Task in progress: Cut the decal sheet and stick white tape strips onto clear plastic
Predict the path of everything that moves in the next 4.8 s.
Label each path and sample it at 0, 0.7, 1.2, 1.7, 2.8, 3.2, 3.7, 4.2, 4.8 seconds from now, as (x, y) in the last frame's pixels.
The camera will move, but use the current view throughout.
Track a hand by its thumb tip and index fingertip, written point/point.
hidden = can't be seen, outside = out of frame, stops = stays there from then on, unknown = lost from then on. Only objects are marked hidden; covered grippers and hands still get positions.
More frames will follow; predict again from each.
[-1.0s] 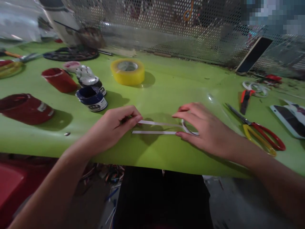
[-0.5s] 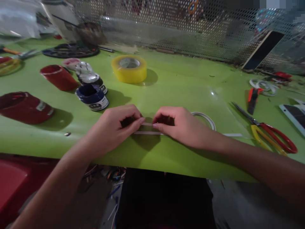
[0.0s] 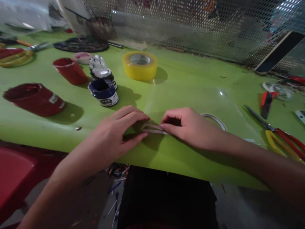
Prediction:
left hand: (147, 131)/(150, 121) (145, 133)/(148, 126) (144, 132)/(148, 127) (145, 133)/(148, 128) (145, 130)/(147, 129) (146, 131)/(147, 131) (145, 131)/(146, 131) (144, 132)/(147, 132) (145, 132)/(150, 133)

